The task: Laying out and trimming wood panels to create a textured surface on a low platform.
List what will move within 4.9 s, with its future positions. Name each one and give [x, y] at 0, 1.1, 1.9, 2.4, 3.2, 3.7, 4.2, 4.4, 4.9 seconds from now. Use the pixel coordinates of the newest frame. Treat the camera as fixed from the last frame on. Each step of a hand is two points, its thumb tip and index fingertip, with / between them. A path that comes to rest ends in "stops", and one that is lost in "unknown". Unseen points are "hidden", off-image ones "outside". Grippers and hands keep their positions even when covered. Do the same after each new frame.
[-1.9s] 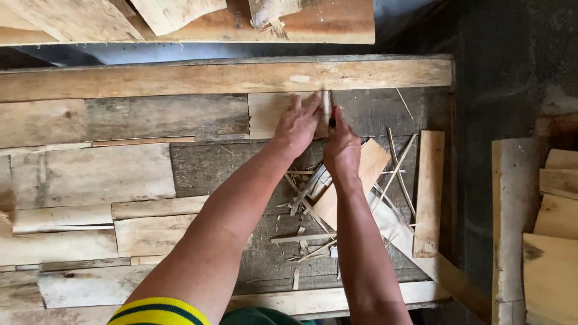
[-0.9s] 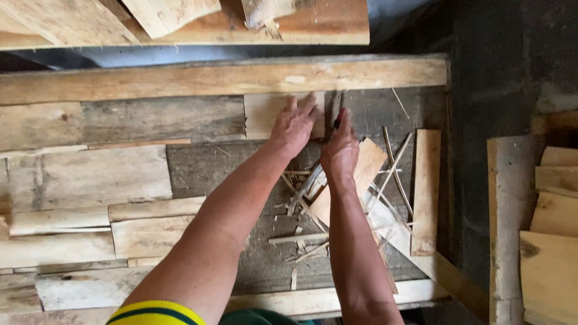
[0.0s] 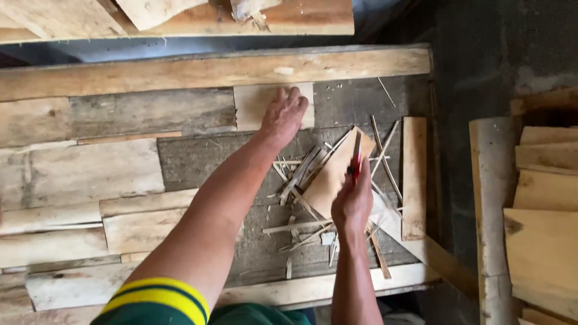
red utility knife: [356, 161] [374, 264] [345, 210] [342, 219] stops
left hand: [295, 122]/[301, 99] [318, 259]/[314, 234] [255, 324]/[245, 297] outside [184, 315]/[189, 304] [253, 314]/[255, 299] [266, 307]/[252, 273] [256, 313]/[248, 300] [141, 313]/[131, 302]
right hand: [354, 179]/[365, 158] [367, 266]/[383, 253] [339, 199]/[347, 206] [190, 155]/[190, 145] [244, 207]/[243, 199] [364, 254]/[367, 244] [254, 250]/[241, 232] [265, 238]/[262, 221] [239, 273]/[234, 258]

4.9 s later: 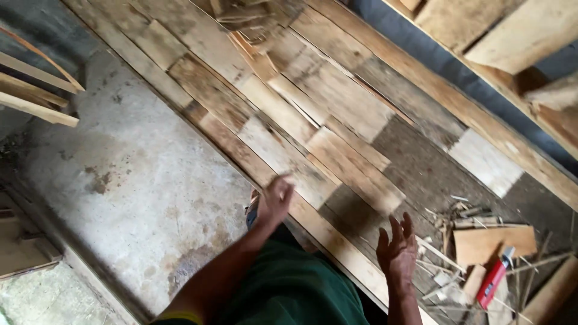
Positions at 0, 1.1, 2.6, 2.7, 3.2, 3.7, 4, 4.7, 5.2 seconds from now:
large pale veneer sheet with dark stains: hidden outside [434, 194] [461, 221] [426, 221] [388, 204] [394, 176] [433, 187] [428, 202]
left hand: [293, 186]/[290, 173] [230, 12]/[222, 6] [319, 179]/[322, 185] [313, 187]/[316, 189] [290, 120]/[294, 116] [337, 140]/[339, 136] [321, 124]/[322, 117] [343, 141]/[346, 138] [342, 154]/[345, 146]
right hand: [383, 230]/[392, 218] [292, 161]/[301, 150] [390, 207]/[402, 201] [411, 240]/[423, 252] [472, 275]/[464, 275] [445, 215]/[445, 214] [485, 274]/[514, 293] [420, 225]/[421, 225] [415, 238]/[414, 240]

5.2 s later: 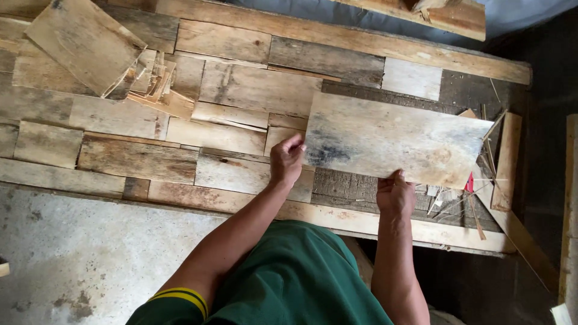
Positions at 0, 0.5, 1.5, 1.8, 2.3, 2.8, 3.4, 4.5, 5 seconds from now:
large pale veneer sheet with dark stains: [395, 139] [392, 171] [391, 102] [386, 99] stops
left hand: [304, 145]/[301, 136] [312, 166]/[314, 163] [304, 111]/[313, 98] [309, 110]/[317, 94] [303, 116]/[317, 96] [305, 113]/[317, 98] [301, 114]/[316, 101] [322, 117]/[316, 99] [322, 120]/[319, 97]
right hand: [403, 172]/[403, 174] [399, 199]/[399, 201] [399, 128]/[399, 128] [393, 127]/[393, 125] [394, 123]/[390, 127] [393, 125]/[391, 127] stops

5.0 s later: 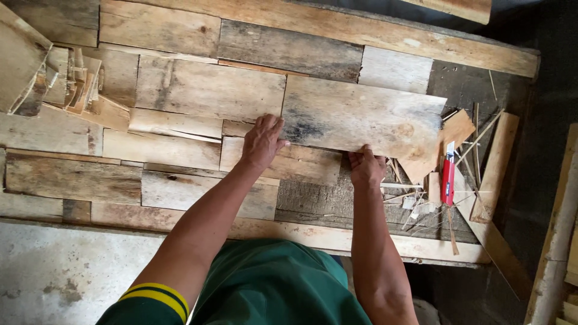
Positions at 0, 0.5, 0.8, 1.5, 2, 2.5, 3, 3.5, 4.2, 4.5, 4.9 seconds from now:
red utility knife: [448, 176] [448, 176] [448, 176] [448, 176] [448, 176] [448, 176] [448, 176] [448, 176] [441, 168] [460, 173] [433, 169]
orange-brown veneer offcut: [441, 149] [441, 149] [441, 149] [441, 149] [441, 149] [441, 149] [441, 149] [441, 149] [441, 149] [441, 149] [448, 135]
left hand: [286, 144]/[282, 117] [288, 147]/[280, 119] [286, 146]/[278, 117] [285, 147]/[278, 118] [286, 147]/[280, 117] [285, 146]/[276, 119] [288, 149]/[275, 127] [341, 134]/[356, 122] [346, 159]/[356, 115] [352, 155]/[354, 116] [358, 153]/[354, 116]
right hand: [368, 145]/[368, 147] [368, 146]/[370, 148] [366, 144]/[369, 152] [368, 110]/[386, 87] [366, 110]/[383, 86] [363, 108]/[378, 86] [363, 110]/[380, 86] [369, 112]/[387, 92] [437, 168]/[456, 170] [446, 175]/[458, 178] [419, 172]/[433, 169]

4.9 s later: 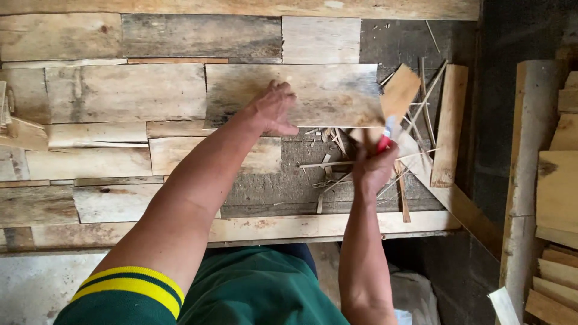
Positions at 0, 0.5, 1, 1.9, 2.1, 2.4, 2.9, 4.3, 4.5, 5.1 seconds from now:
red utility knife: [385, 141] [324, 157] [351, 141] [317, 86] [316, 86] [316, 86] [314, 84] [315, 110] [315, 117] [316, 135]
left hand: [295, 136]/[288, 97] [301, 128]/[296, 93] [301, 128]/[296, 93] [289, 126]/[294, 96] [287, 128]/[296, 91] [284, 129]/[284, 112] [286, 123]/[288, 106] [279, 111]/[304, 80] [281, 111]/[304, 84] [292, 117]/[303, 85]
right hand: [367, 146]/[380, 141] [328, 163]/[326, 146] [355, 156]/[357, 131] [319, 104]/[324, 83] [314, 101]/[317, 85] [326, 104]/[319, 84] [326, 100]/[322, 73] [324, 130]/[322, 102] [322, 133]/[321, 112] [322, 158]/[321, 128]

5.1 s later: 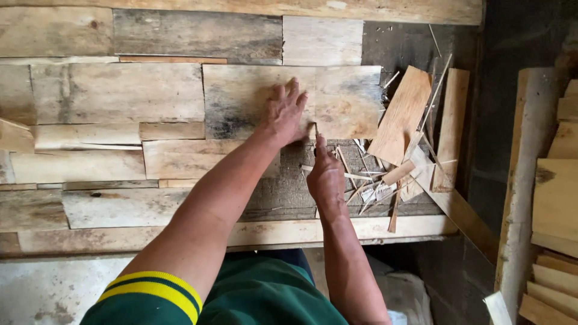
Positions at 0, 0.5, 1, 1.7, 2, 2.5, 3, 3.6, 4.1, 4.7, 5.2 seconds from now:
red utility knife: [317, 143] [315, 156] [328, 128] [321, 88] [319, 91] [320, 115] [320, 151] [328, 118] [322, 95] [320, 93] [321, 125]
left hand: [292, 123]/[304, 90] [304, 144]/[303, 90] [293, 119]/[305, 92] [300, 136]/[293, 77] [304, 141]/[302, 80] [302, 143]/[308, 90] [307, 139]/[306, 87] [287, 119]/[306, 97] [301, 115]/[295, 85] [301, 143]/[305, 95] [299, 131]/[305, 87]
right hand: [323, 165]/[322, 134] [324, 177]/[319, 150] [331, 144]/[333, 121] [319, 108]/[325, 77] [327, 111]/[326, 81] [329, 128]/[324, 106] [327, 168]/[323, 140] [333, 132]/[332, 106] [329, 114]/[328, 86] [330, 109]/[326, 82] [332, 146]/[326, 116]

